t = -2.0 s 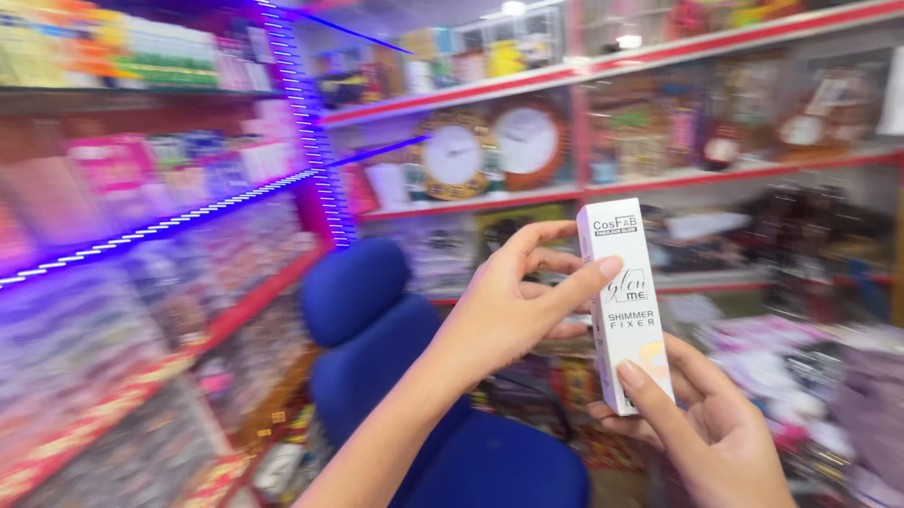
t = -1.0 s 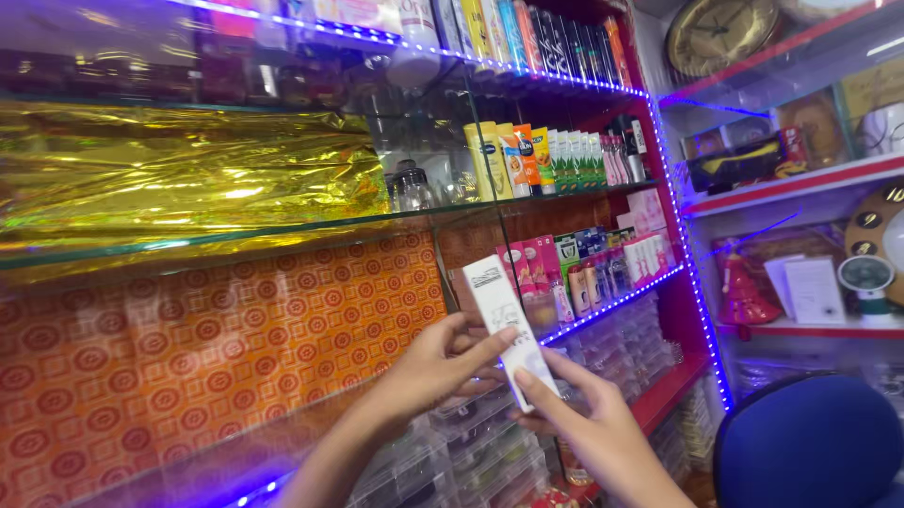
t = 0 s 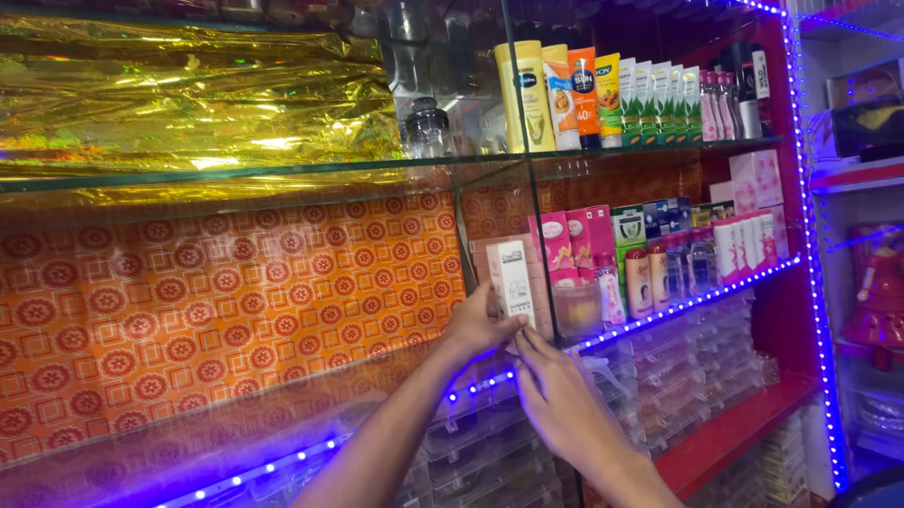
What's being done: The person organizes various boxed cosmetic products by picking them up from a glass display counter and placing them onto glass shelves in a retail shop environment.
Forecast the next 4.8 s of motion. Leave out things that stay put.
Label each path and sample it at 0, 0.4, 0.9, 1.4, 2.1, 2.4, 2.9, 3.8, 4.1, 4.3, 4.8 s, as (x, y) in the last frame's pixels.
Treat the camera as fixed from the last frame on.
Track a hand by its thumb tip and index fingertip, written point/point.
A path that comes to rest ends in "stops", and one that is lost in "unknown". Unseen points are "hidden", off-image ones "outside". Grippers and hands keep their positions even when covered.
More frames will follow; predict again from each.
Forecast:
white CosFab shimmer fixer box: (514, 286) (513, 292) (521, 295) (524, 295) (485, 279) stops
left hand: (525, 321)/(503, 284) (524, 318)/(497, 274) (532, 327)/(503, 282) (533, 250)/(479, 217) (815, 177)/(882, 193) unknown
right hand: (520, 367)/(520, 332) (526, 367)/(529, 332) (534, 368)/(538, 340) (559, 374)/(556, 328) outside unknown

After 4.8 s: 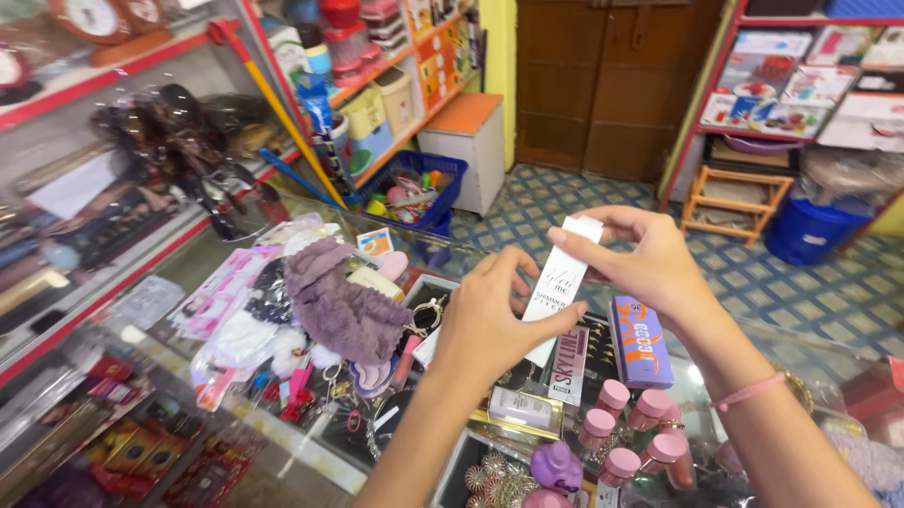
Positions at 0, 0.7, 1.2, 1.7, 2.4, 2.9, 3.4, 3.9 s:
white CosFab shimmer fixer box: (561, 289) outside hidden hidden hidden hidden hidden hidden

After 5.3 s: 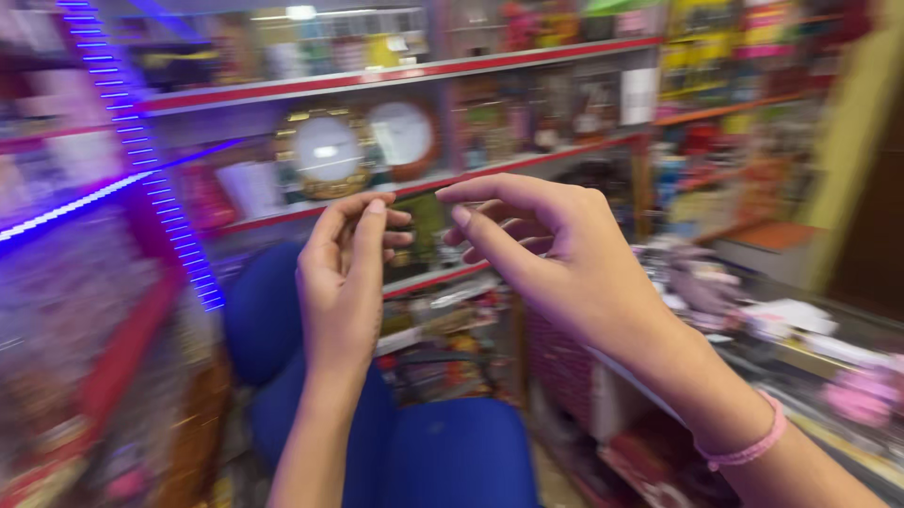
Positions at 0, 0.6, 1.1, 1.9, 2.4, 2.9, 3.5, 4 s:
left hand: (375, 208)/(389, 197) outside unknown
right hand: (466, 222)/(442, 193) outside unknown

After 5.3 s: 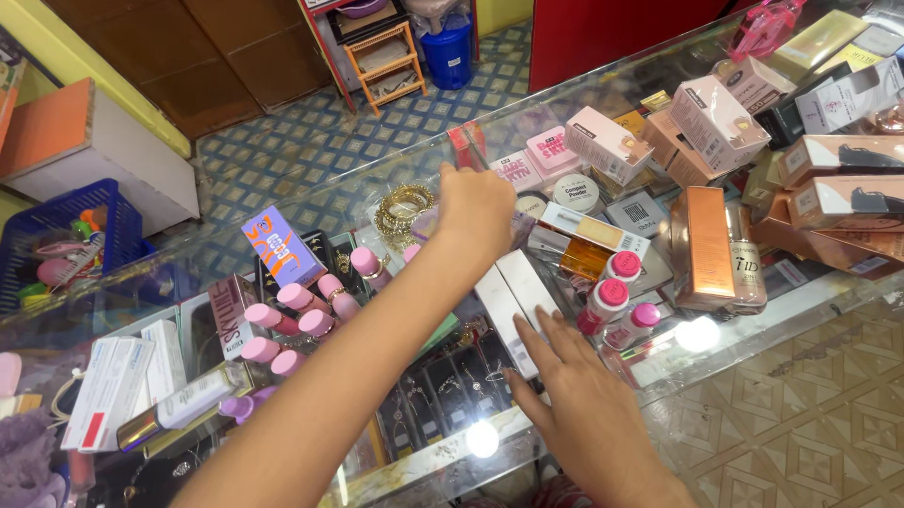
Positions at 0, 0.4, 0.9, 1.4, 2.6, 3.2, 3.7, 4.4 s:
white CosFab shimmer fixer box: (506, 317) (506, 317) (506, 317) (506, 317) (502, 317) (482, 344) (450, 389) (429, 317)
purple star-patterned cloth: (473, 226) (503, 208) (480, 171) (542, 229) (639, 249) (485, 272) (471, 255) (529, 245)
left hand: (494, 224)/(488, 210) (493, 226)/(486, 193) (480, 95)/(478, 100) (533, 205)/(521, 202) (520, 355)/(485, 348) (449, 338)/(469, 311) (431, 341)/(441, 301) (391, 332)/(436, 303)
right hand: (513, 380)/(521, 314) (551, 377)/(542, 323) (576, 314)/(561, 264) (568, 232)/(594, 154) (643, 249)/(628, 209) (486, 319)/(480, 222) (428, 299)/(536, 156) (562, 170)/(522, 151)

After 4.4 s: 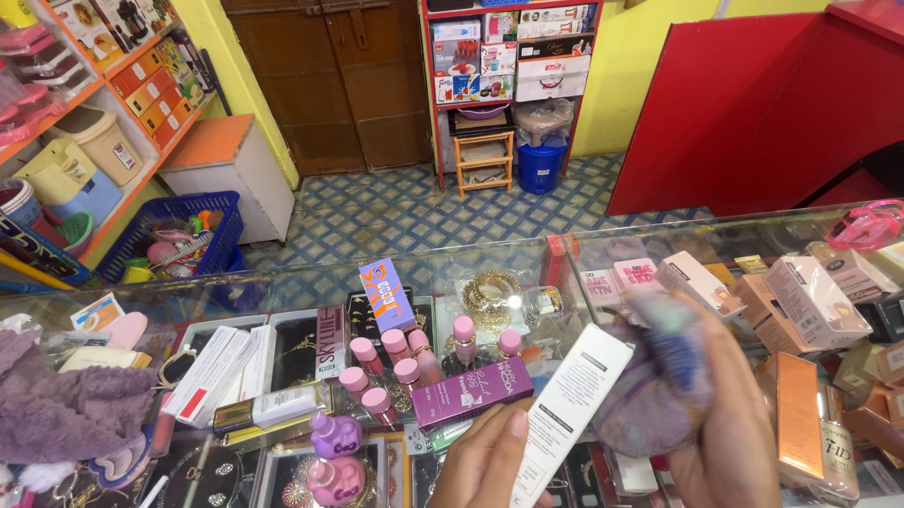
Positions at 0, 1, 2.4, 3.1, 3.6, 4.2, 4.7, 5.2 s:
white CosFab shimmer fixer box: (568, 416) (565, 374) (527, 395) (537, 450) (451, 398) (496, 489) (438, 474) (442, 471)
white CosFab shimmer fixer box: (631, 468) (631, 468) (631, 468) (631, 468) (631, 468) (631, 468) (631, 468) (637, 413)
purple star-patterned cloth: (655, 374) (611, 358) (606, 400) (531, 360) (551, 465) (590, 421) (646, 422) (742, 454)
left hand: (515, 416)/(551, 400) (502, 374)/(494, 347) (486, 373)/(492, 319) (477, 376)/(523, 363) (400, 364)/(417, 317) outside/(509, 455) outside/(530, 458) (658, 482)/(603, 418)
right hand: (717, 323)/(672, 293) (624, 362)/(568, 347) (670, 398)/(592, 391) (552, 393)/(524, 325) (546, 481)/(536, 424) (573, 430)/(579, 390) (630, 419)/(630, 375) (727, 449)/(727, 395)

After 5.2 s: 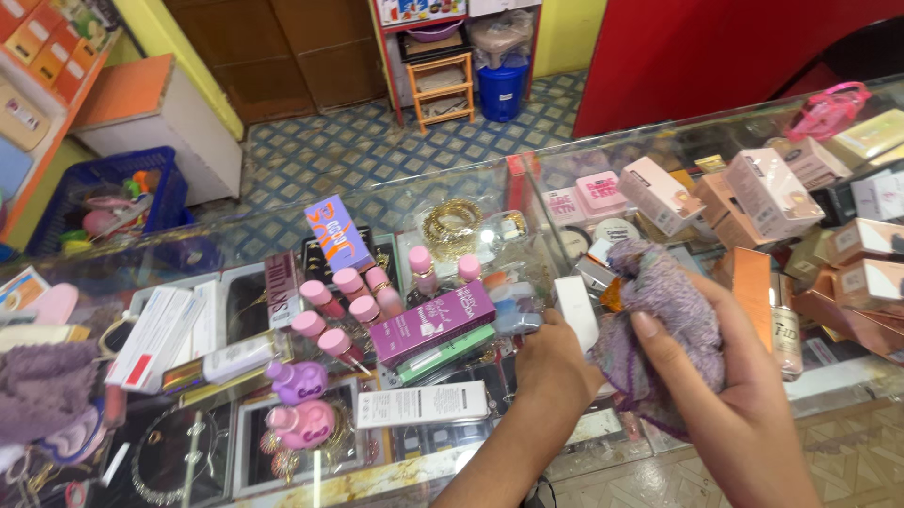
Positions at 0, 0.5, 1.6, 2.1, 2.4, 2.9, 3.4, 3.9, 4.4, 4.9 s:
white CosFab shimmer fixer box: (576, 313) (557, 300) (479, 295) (485, 285) (467, 274) (457, 273) (435, 241) (435, 251) (374, 230) (395, 276)
purple star-patterned cloth: (661, 332) (650, 330) (527, 270) (550, 187) (486, 297) (572, 193) (545, 244) (546, 248) (462, 327) (445, 231)
left hand: (599, 374)/(548, 324) (557, 313)/(552, 306) (477, 307)/(508, 261) (477, 310)/(507, 251) (440, 307)/(485, 283) (466, 323)/(504, 257) (461, 276)/(469, 217) (488, 243)/(484, 207) (367, 228)/(426, 207) (382, 253)/(430, 222)
right hand: (646, 328)/(650, 278) (700, 304)/(684, 282) (523, 308)/(519, 275) (544, 203)/(544, 182) (488, 329)/(481, 278) (618, 154)/(558, 172) (546, 245)/(544, 220) (524, 263)/(528, 228) (474, 361)/(470, 338) (430, 271)/(427, 227)

